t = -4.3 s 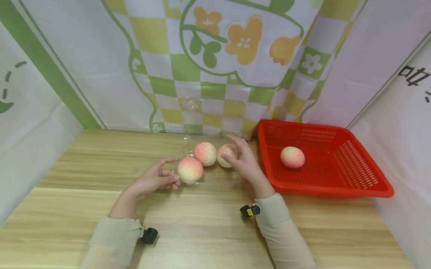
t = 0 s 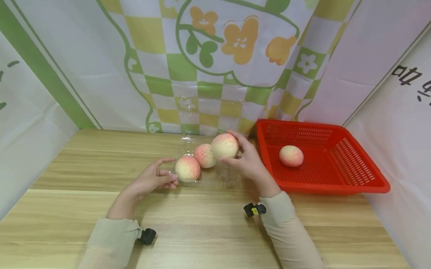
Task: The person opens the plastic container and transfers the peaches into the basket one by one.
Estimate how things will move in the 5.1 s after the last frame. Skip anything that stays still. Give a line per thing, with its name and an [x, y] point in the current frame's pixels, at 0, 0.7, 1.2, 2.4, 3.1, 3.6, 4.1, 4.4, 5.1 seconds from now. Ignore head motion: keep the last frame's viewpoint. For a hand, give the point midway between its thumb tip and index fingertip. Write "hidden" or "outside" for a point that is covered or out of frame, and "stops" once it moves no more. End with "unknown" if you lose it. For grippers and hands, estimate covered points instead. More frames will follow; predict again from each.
pale yellow-pink peach: [225, 147] [235, 141] [257, 132] [290, 123] [311, 119] [316, 121] [314, 134] [312, 138] [309, 147]
right hand: [217, 145] [229, 138] [252, 131] [283, 121] [304, 117] [307, 120] [306, 133] [302, 136] [299, 144]

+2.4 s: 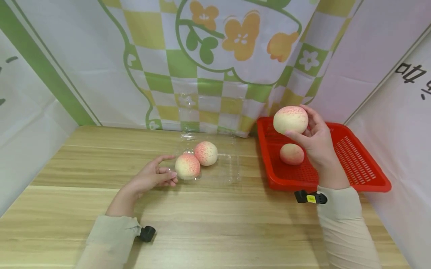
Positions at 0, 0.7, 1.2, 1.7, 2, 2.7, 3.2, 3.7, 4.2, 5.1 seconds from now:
pale yellow-pink peach: [291, 121] [313, 118] [317, 119] [315, 132] [313, 137] [310, 146] [310, 149] [310, 150] [316, 151] [316, 151]
right hand: [284, 119] [305, 115] [309, 118] [308, 131] [303, 134] [300, 143] [299, 146] [302, 140] [303, 115] [274, 103]

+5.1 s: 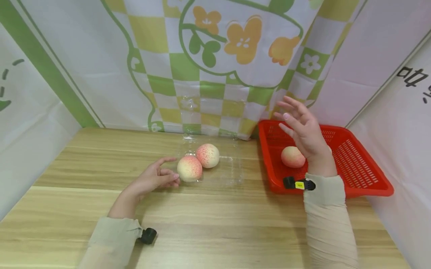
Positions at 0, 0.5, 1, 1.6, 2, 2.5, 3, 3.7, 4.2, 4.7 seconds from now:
right hand: [275, 106] [244, 123] [223, 139] [208, 148] [204, 150] [203, 152] [203, 154] [204, 154] [205, 152] [206, 150]

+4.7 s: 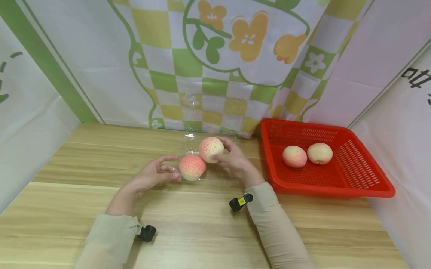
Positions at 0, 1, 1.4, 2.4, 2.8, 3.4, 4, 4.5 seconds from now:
red-speckled peach: [211, 150] [214, 143] [216, 139] [246, 134] [267, 136] [293, 145] [289, 156] [285, 164]
right hand: [208, 148] [211, 141] [214, 137] [244, 132] [263, 134] [288, 141] [283, 152] [277, 160]

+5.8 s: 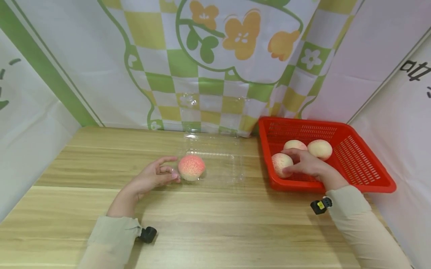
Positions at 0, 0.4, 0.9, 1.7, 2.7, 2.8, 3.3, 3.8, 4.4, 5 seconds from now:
right hand: [273, 160] [276, 157] [271, 140] [240, 122] [202, 148] [199, 151] [190, 158] [187, 161] stops

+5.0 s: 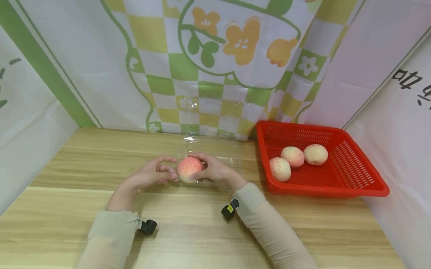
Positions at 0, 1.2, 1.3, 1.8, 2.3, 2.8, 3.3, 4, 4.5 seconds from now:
pink-blushed peach: [191, 170] [195, 163] [196, 163] [202, 160] [207, 156] [215, 153] [233, 148] [262, 146] [281, 146]
right hand: [184, 165] [190, 160] [191, 159] [197, 156] [201, 153] [209, 150] [227, 144] [255, 141] [275, 141]

